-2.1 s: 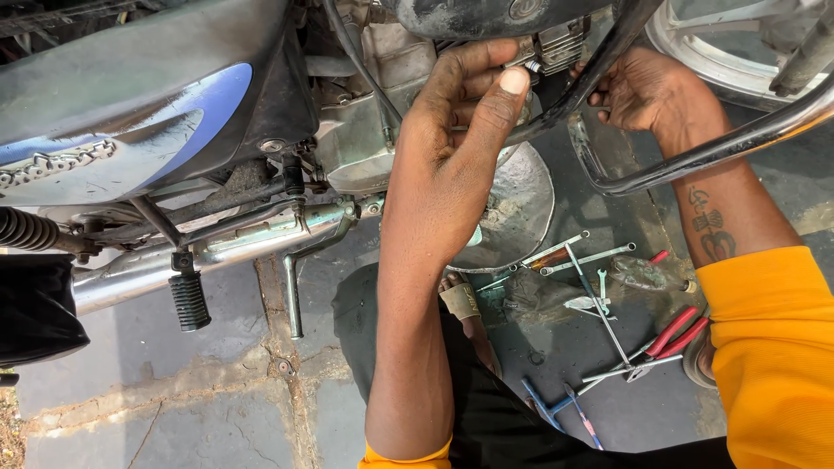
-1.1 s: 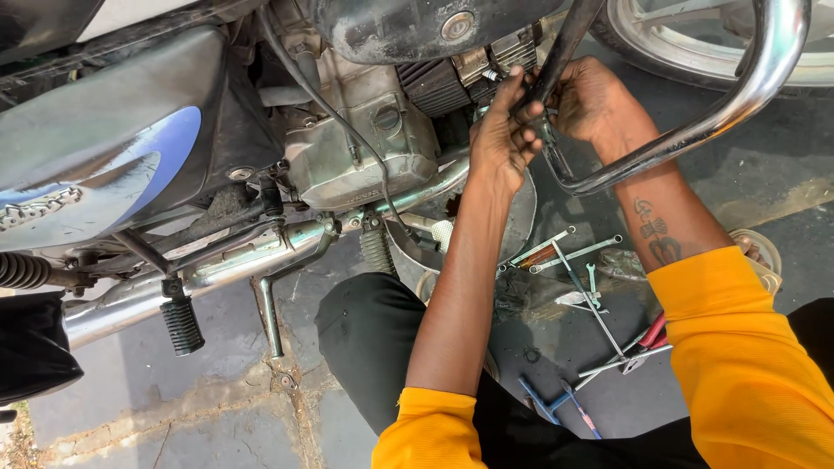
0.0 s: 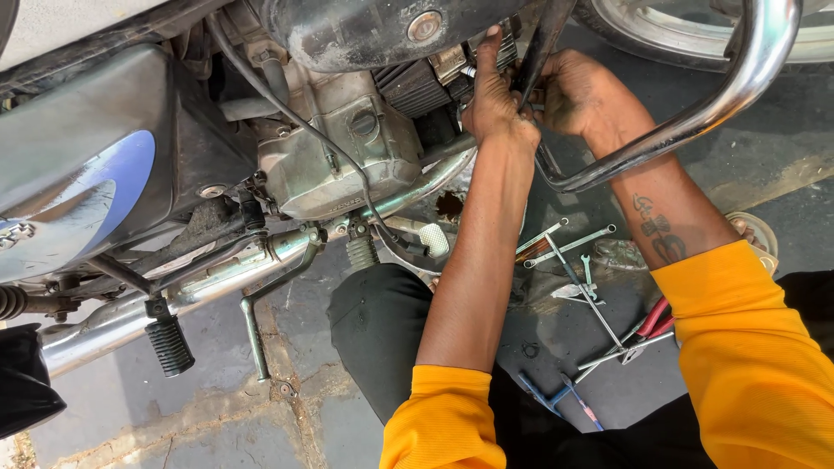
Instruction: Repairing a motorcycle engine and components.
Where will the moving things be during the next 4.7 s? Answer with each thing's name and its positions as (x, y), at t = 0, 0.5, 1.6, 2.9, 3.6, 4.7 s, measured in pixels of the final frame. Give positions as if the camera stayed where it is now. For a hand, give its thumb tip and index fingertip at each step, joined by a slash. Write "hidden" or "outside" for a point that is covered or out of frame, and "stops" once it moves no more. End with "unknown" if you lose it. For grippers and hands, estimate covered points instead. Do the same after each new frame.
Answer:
silver T-handle socket wrench: (582, 289) (582, 289) (582, 289) (566, 276) (539, 292) (527, 332)
left hand: (497, 32)/(502, 67) (500, 104)/(509, 113) (496, 81)/(508, 76) (497, 79)/(505, 77) (491, 78)/(500, 73) (485, 84)/(491, 85)
right hand: (527, 66)/(519, 69) (524, 69)/(521, 75) (549, 77)/(545, 83) (567, 289)/(576, 282) (544, 311)/(549, 300) (552, 297)/(558, 296)

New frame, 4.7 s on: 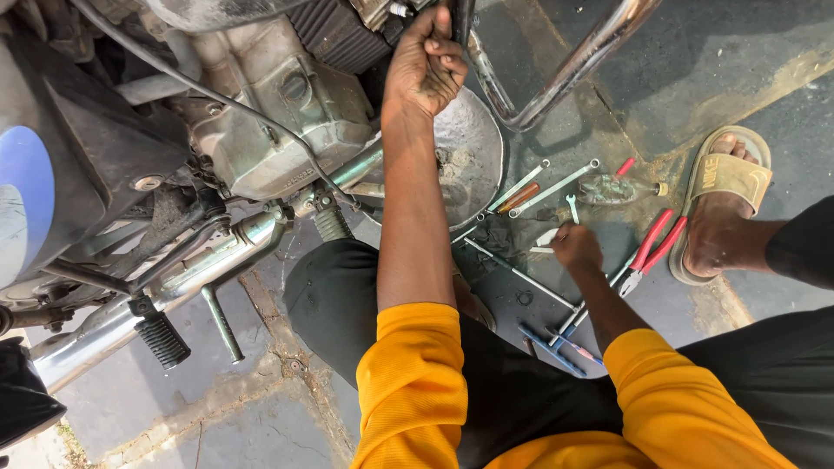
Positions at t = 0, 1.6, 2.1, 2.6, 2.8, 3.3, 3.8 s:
double-ended ring spanner: hidden (572, 230) (556, 201) (554, 191) (555, 191) (574, 175) (560, 164)
right hand: (553, 239)/(559, 237) (584, 233)/(569, 229) (573, 211)/(555, 196) (559, 197)/(554, 190) (568, 184)/(557, 177) (566, 174)/(561, 151) (554, 173)/(558, 170)

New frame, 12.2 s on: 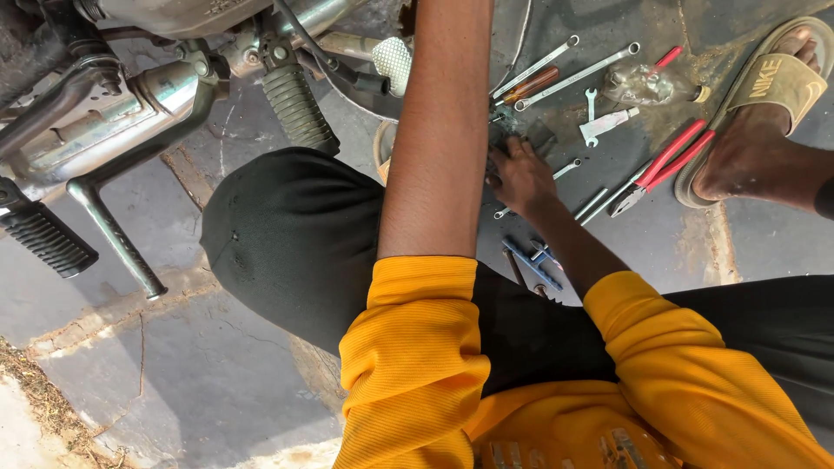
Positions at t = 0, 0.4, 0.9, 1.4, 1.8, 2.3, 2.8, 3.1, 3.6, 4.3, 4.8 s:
slim silver spanner: hidden hidden (515, 139) (539, 113) (566, 71) (567, 24) (563, 1) (568, 4) (569, 47) (624, 38) outside
dark greasy rag: (524, 141) (508, 168) (509, 188) (509, 188) (497, 170) (541, 71) (551, 39) (568, 28) (564, 38) (480, 26) hidden
right hand: (494, 174)/(494, 140) (509, 147)/(510, 128) (534, 150)/(528, 138) (554, 133)/(556, 126) (574, 99)/(581, 101) (577, 60)/(588, 59) (583, 34)/(584, 38) (584, 41)/(580, 44) (573, 75)/(585, 64) (662, 83)/(677, 73) outside

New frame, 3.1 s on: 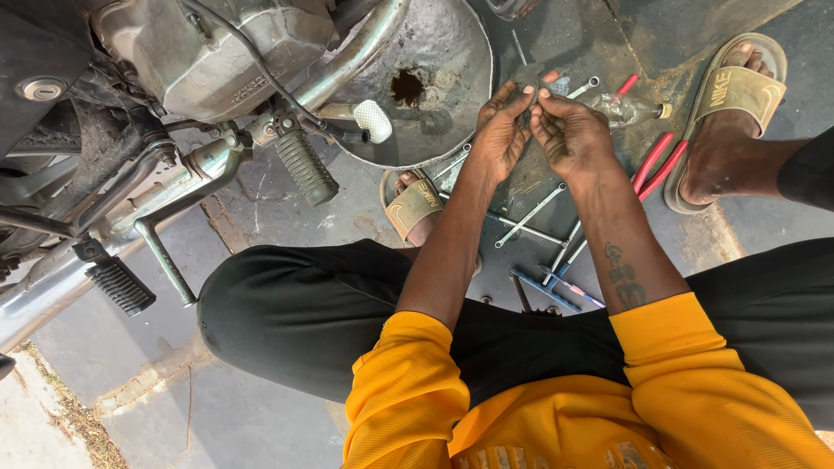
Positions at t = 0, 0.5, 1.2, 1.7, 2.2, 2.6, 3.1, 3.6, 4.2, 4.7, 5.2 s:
slim silver spanner: (526, 65) (534, 98) (544, 93) outside outside outside outside outside hidden hidden hidden
dark greasy rag: (529, 83) (528, 90) (457, 91) hidden hidden hidden hidden hidden hidden hidden hidden
left hand: (527, 89)/(524, 78) (526, 87)/(514, 74) (492, 101)/(480, 84) (545, 147)/(531, 138) (542, 137)/(529, 134) (543, 153)/(528, 141) (489, 195)/(481, 175) (475, 219)/(473, 191) (485, 224)/(491, 182) (461, 244)/(479, 191) (472, 231)/(492, 193)
right hand: (543, 92)/(541, 94) (537, 120)/(544, 110) (582, 122)/(590, 113) outside outside outside outside outside outside outside outside

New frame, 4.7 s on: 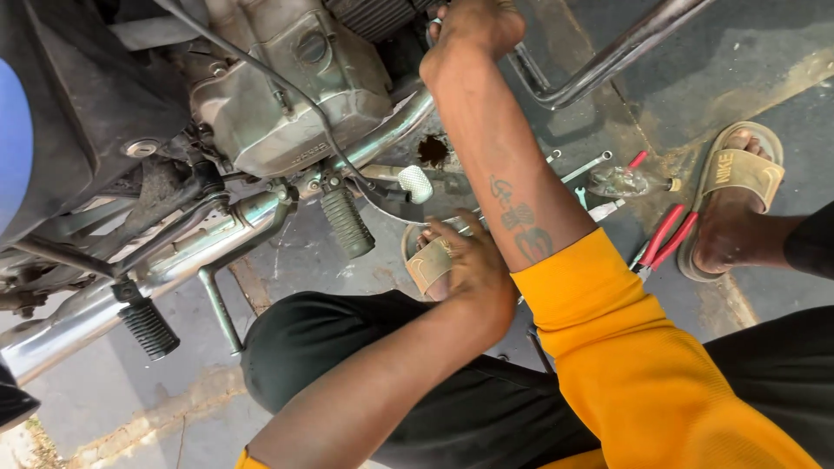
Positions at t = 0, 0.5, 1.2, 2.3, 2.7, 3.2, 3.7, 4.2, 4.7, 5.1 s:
blue T-handle socket wrench: (570, 332) (570, 332) (570, 332) (570, 332) (570, 332) (554, 308) (544, 299) (577, 290) hidden (631, 465)
T-handle wrench with worn blue and pink grip: (585, 309) (585, 309) (585, 309) (585, 309) (585, 309) (585, 309) (585, 309) (474, 261) (495, 368) (495, 368)
left hand: (486, 302)/(501, 251) (493, 289)/(511, 253) (499, 290)/(508, 259) (504, 262)/(487, 239) (499, 262)/(479, 230) (475, 260)/(452, 214) (493, 273)/(477, 221) (517, 312)/(509, 267) (563, 215)/(578, 243) (544, 177)/(530, 192)

